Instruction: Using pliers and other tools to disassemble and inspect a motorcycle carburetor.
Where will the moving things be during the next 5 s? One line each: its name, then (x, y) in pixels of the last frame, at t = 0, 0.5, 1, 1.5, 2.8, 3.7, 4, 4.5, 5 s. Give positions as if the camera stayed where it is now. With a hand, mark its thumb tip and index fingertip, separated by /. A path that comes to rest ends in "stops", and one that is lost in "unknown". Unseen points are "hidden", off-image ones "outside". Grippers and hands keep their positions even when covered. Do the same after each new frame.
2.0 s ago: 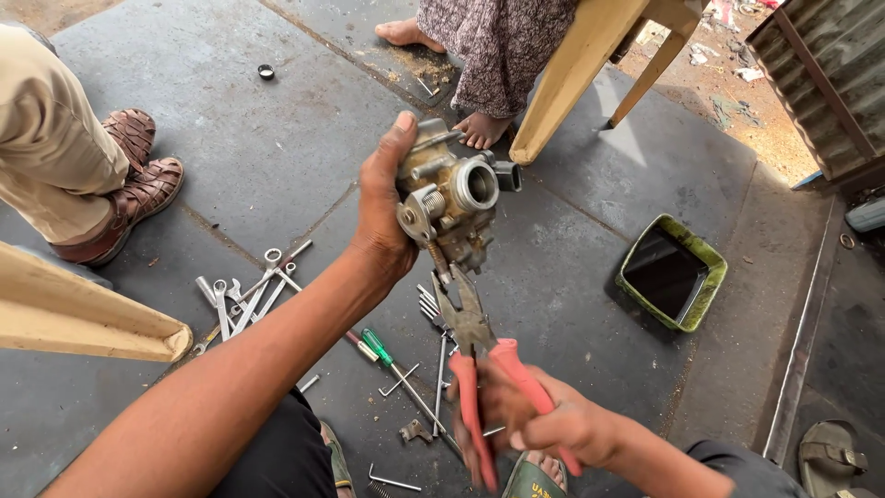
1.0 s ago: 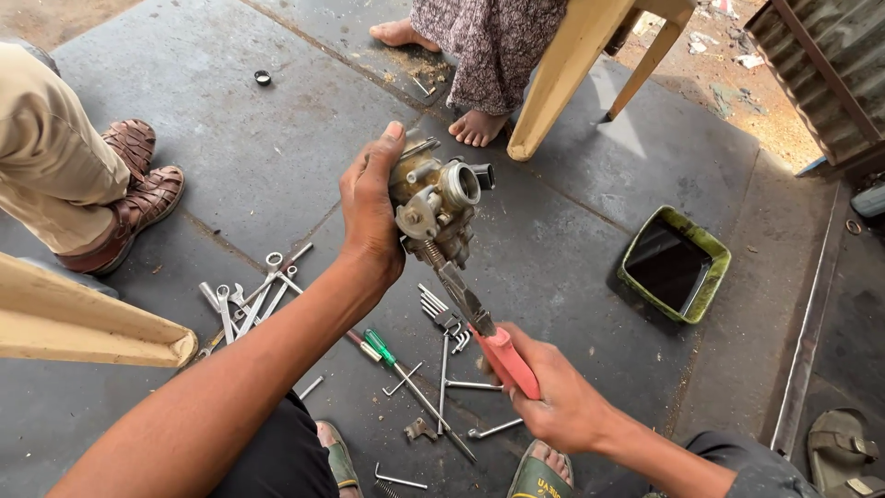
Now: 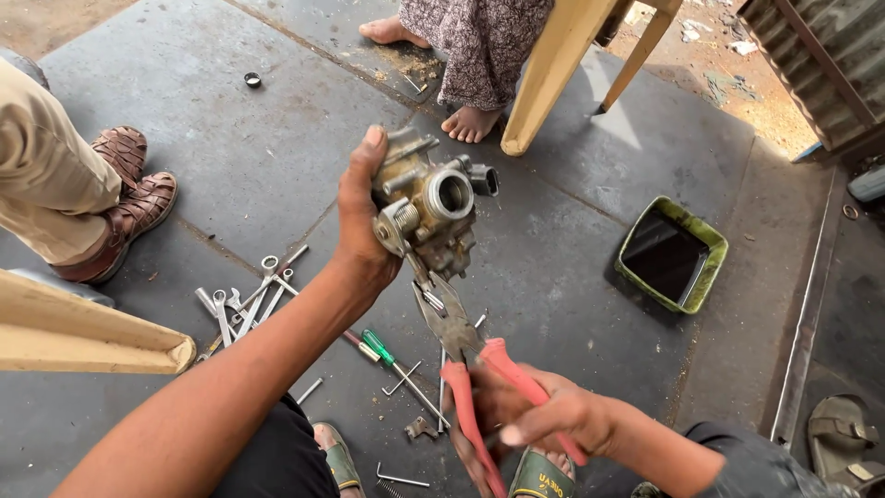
metal carburetor: (429, 208) (429, 207) (426, 204) (421, 193) (427, 199) (426, 195) (427, 194) (425, 171) (410, 174)
red-handled pliers: (470, 357) (478, 353) (485, 332) (484, 332) (482, 346) (475, 342) (486, 320) (448, 338) (499, 282)
left hand: (371, 136)/(414, 141) (374, 141)/(408, 149) (382, 134)/(397, 156) (365, 126)/(396, 142) (377, 133)/(403, 146) (375, 127)/(408, 141) (375, 125)/(393, 141) (367, 105)/(388, 112) (359, 114)/(375, 125)
right hand: (516, 440)/(454, 409) (524, 442)/(465, 404) (509, 381)/(481, 341) (502, 393)/(486, 363) (534, 426)/(465, 397) (512, 424)/(455, 392) (497, 363)/(475, 332) (494, 404)/(447, 385) (495, 338)/(472, 307)

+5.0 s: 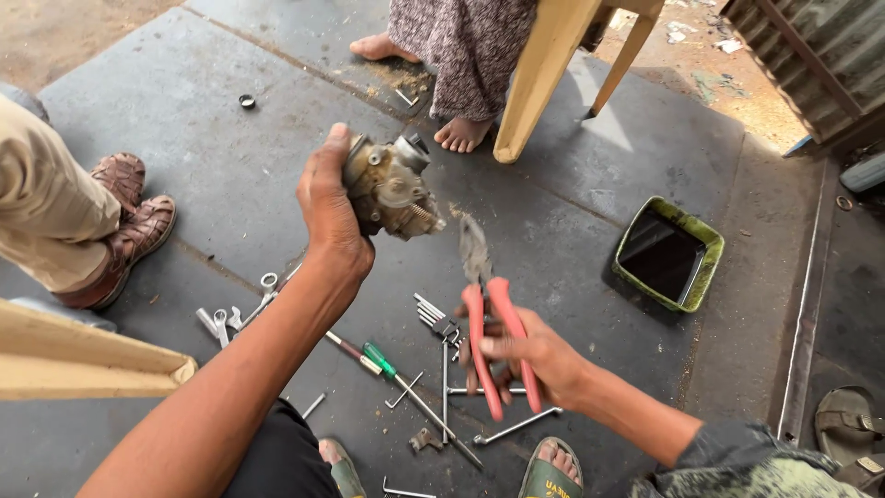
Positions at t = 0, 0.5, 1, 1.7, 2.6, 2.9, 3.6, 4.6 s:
metal carburetor: (390, 187) (440, 207) (471, 225) (452, 246) (424, 277) (451, 239) (466, 243) (446, 214)
red-handled pliers: (484, 288) (512, 303) (538, 277) (541, 224) (477, 239) (539, 195) (552, 208) (523, 305)
left hand: (335, 132)/(353, 140) (395, 148)/(397, 146) (445, 186)/(430, 177) (431, 211)/(427, 210) (437, 244)/(406, 236) (448, 258)/(431, 197) (490, 261)/(452, 192) (454, 202)/(434, 168)
right hand: (482, 343)/(460, 313) (514, 384)/(493, 310) (527, 336)/(518, 280) (520, 279)/(533, 207) (451, 298)/(469, 226) (493, 248)/(520, 198) (515, 243)/(537, 201) (524, 342)/(509, 313)

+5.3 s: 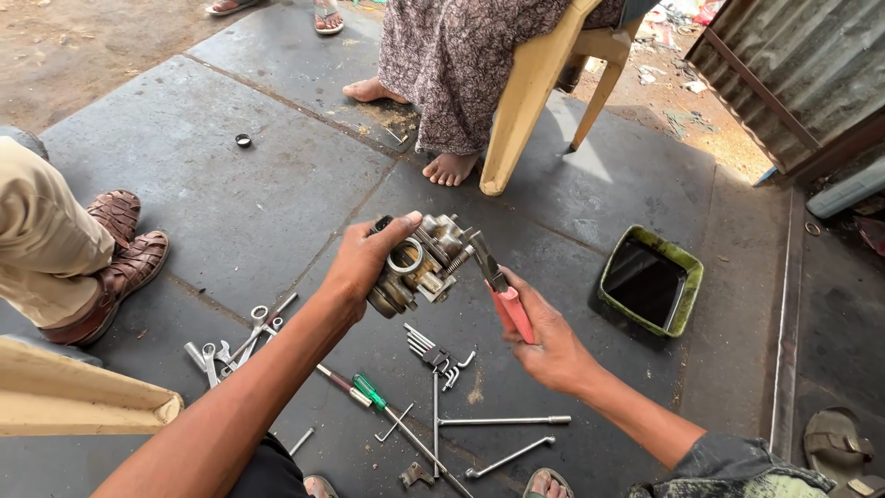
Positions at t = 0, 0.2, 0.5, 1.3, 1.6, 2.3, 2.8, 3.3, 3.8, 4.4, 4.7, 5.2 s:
metal carburetor: (419, 264) (419, 270) (421, 271) (431, 258) (428, 287) (426, 251) (422, 290) (425, 248) (426, 293) (416, 254) (417, 296) (416, 294)
red-handled pliers: (503, 290) (505, 292) (508, 295) (511, 295) (521, 299) (503, 296) (513, 300) (495, 294) (512, 301) (497, 293) (508, 298) (504, 289)
left hand: (416, 219)/(417, 245) (418, 223)/(419, 248) (418, 229)/(420, 253) (425, 226)/(422, 214) (432, 242)/(441, 265) (419, 217)/(408, 210) (427, 239)/(437, 262) (416, 215)/(405, 214) (431, 243)/(443, 269) (406, 213)/(396, 223) (422, 242)/(433, 267) (417, 240)/(423, 260)
right hand: (517, 347)/(495, 264) (528, 332)/(499, 259) (522, 318)/(496, 280) (518, 325)/(499, 297) (517, 299)/(511, 280) (504, 330)/(504, 311) (511, 302)/(504, 291) (495, 326)/(493, 308) (509, 302)/(504, 292) (495, 321)/(492, 301) (502, 309)/(491, 279) (507, 290)/(490, 263)

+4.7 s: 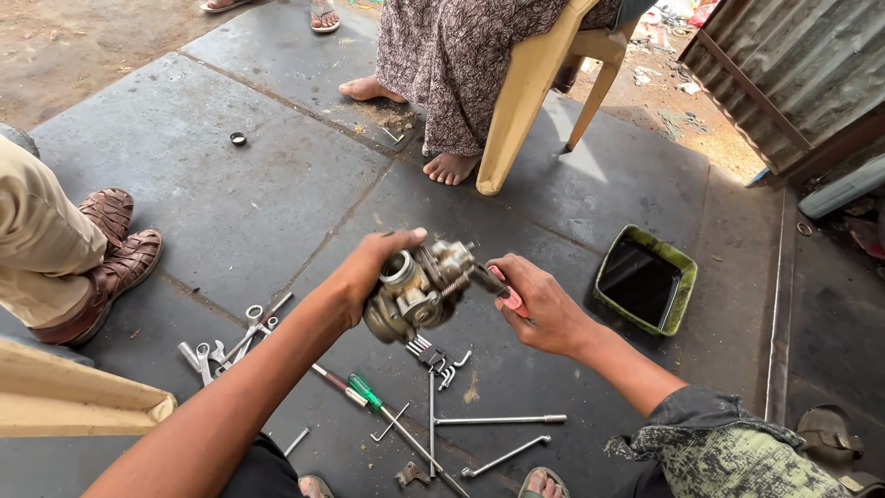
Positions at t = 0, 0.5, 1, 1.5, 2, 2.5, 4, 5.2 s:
metal carburetor: (415, 289) (413, 287) (414, 287) (424, 280) (430, 245) (426, 286) (416, 283) (411, 282)
red-handled pliers: (505, 292) (501, 283) (501, 298) (510, 293) (488, 306) (509, 290) (500, 287) (506, 320)
left hand: (420, 235)/(431, 260) (416, 233)/(421, 253) (422, 233)/(422, 252) (428, 229)/(430, 248) (442, 219)/(412, 218) (439, 232)/(442, 251) (421, 227)/(422, 245) (413, 229)/(406, 254)
right hand: (499, 303)/(489, 272) (504, 285)/(487, 257) (508, 304)/(493, 282) (504, 297)/(504, 283) (479, 337)/(484, 323) (517, 295)/(500, 267) (506, 285)/(496, 267) (519, 352)/(497, 321)

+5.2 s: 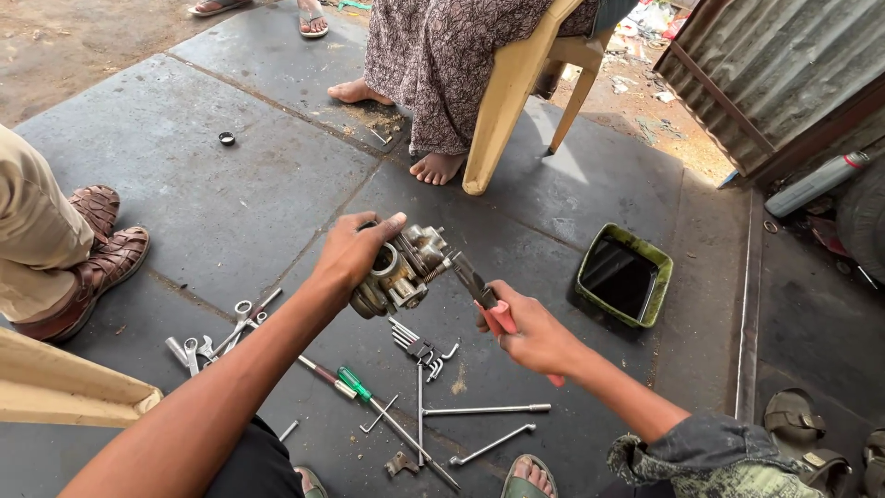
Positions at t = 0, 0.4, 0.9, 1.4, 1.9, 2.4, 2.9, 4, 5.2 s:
metal carburetor: (400, 270) (397, 287) (399, 284) (410, 253) (413, 234) (412, 274) (411, 261) (419, 221) (417, 248)
red-handled pliers: (491, 306) (492, 288) (489, 294) (490, 294) (487, 283) (490, 271) (487, 267) (471, 286) (486, 278)
left hand: (401, 218)/(394, 243) (408, 228)/(411, 250) (408, 229)/(409, 250) (403, 209)/(387, 228) (404, 189)/(385, 211) (417, 217)/(424, 241) (407, 201)/(409, 222) (412, 184)/(386, 203) (408, 200)/(393, 228)
right hand: (504, 337)/(483, 307) (507, 296)/(478, 259) (492, 304)/(472, 270) (496, 308)/(479, 289) (492, 298)/(477, 273) (495, 276)/(468, 235) (496, 272)/(466, 225) (452, 309)/(459, 280) (488, 285)/(473, 247)

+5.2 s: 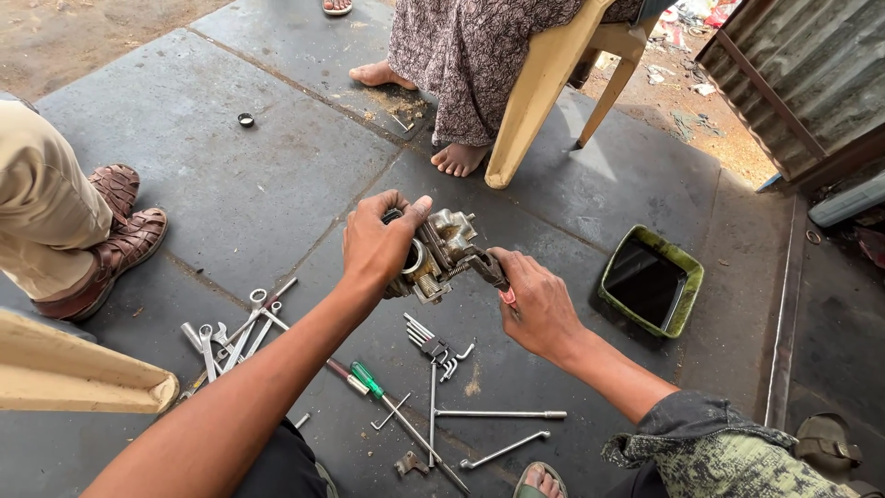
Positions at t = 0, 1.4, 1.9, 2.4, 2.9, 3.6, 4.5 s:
metal carburetor: (433, 253) (449, 232) (434, 243) (422, 262) (433, 252) (459, 236) (418, 278)
red-handled pliers: (503, 286) (493, 302) (506, 291) (499, 282) (495, 297) (490, 305) (496, 290)
left hand: (426, 203)/(409, 231) (457, 199)/(428, 211) (422, 200)/(405, 220) (417, 208)/(409, 235) (418, 200)/(404, 229) (462, 201)/(431, 214) (420, 222)/(412, 250)
right hand: (505, 294)/(492, 254) (471, 325)/(473, 303) (499, 311)/(491, 272) (503, 289)/(487, 250) (475, 300)/(487, 291) (458, 314)/(474, 308) (502, 296)/(475, 267)

